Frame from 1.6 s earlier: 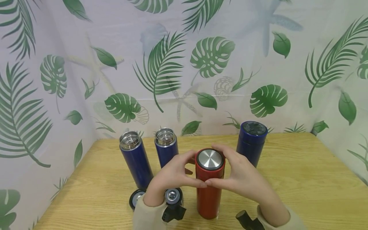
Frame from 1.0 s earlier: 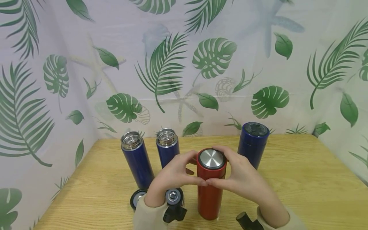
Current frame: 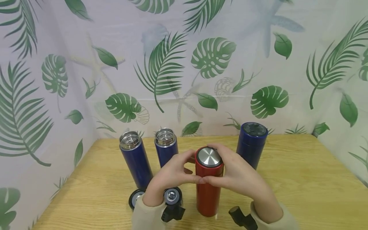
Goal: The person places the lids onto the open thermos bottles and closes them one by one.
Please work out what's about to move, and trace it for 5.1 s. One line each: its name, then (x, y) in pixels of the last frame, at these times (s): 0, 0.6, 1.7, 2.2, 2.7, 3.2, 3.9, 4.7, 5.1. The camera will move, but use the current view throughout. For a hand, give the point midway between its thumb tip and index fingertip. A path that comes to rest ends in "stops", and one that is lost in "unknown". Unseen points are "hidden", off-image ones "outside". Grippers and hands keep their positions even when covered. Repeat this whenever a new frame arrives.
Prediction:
red thermos bottle: (208, 191) (209, 189) (211, 161) (210, 163) (209, 163) stops
red lid with silver top: (209, 159) (210, 158) (214, 136) (212, 136) stops
left hand: (209, 162) (208, 162) (203, 156) (204, 157) (204, 158) (204, 159) (205, 158) (211, 169) (199, 173)
right hand: (209, 159) (210, 156) (216, 136) (214, 136) (214, 136) (214, 136) (216, 142) (212, 154) (213, 159)

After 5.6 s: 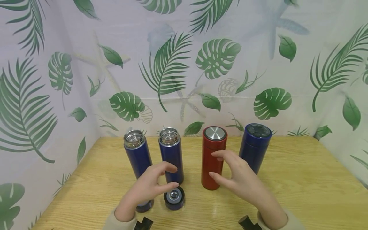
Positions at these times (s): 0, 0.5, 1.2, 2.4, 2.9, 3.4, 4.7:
left hand: (185, 172) (176, 167) stops
right hand: (215, 160) (207, 160) (191, 154) (176, 174) (176, 183) (177, 190) (180, 189)

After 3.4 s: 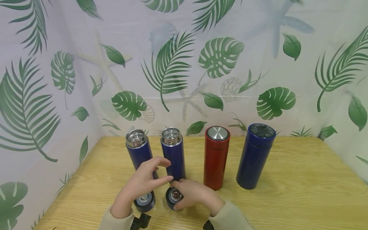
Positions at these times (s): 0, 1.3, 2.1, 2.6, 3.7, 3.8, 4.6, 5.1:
blue thermos bottle: (174, 158) (174, 158) (174, 158) (175, 159) (175, 162) (175, 163) (184, 180) (193, 190)
blue thermos lid: (175, 197) (178, 196) (187, 191) (192, 186) (201, 171) (203, 169) (212, 161) (222, 161)
left hand: (179, 166) (174, 153) (175, 138) (176, 137) (180, 141) (181, 142) (192, 156) (202, 165)
right hand: (179, 190) (182, 190) (190, 184) (195, 180) (203, 166) (204, 164) (212, 156) (220, 155)

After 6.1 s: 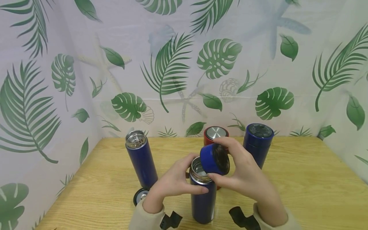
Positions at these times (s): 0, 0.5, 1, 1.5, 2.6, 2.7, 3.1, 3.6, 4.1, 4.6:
blue thermos lid: (215, 160) (207, 162) (205, 165) stops
right hand: (214, 154) (206, 158) (205, 162) (206, 161) (203, 158) (204, 159) (204, 158) (200, 159) stops

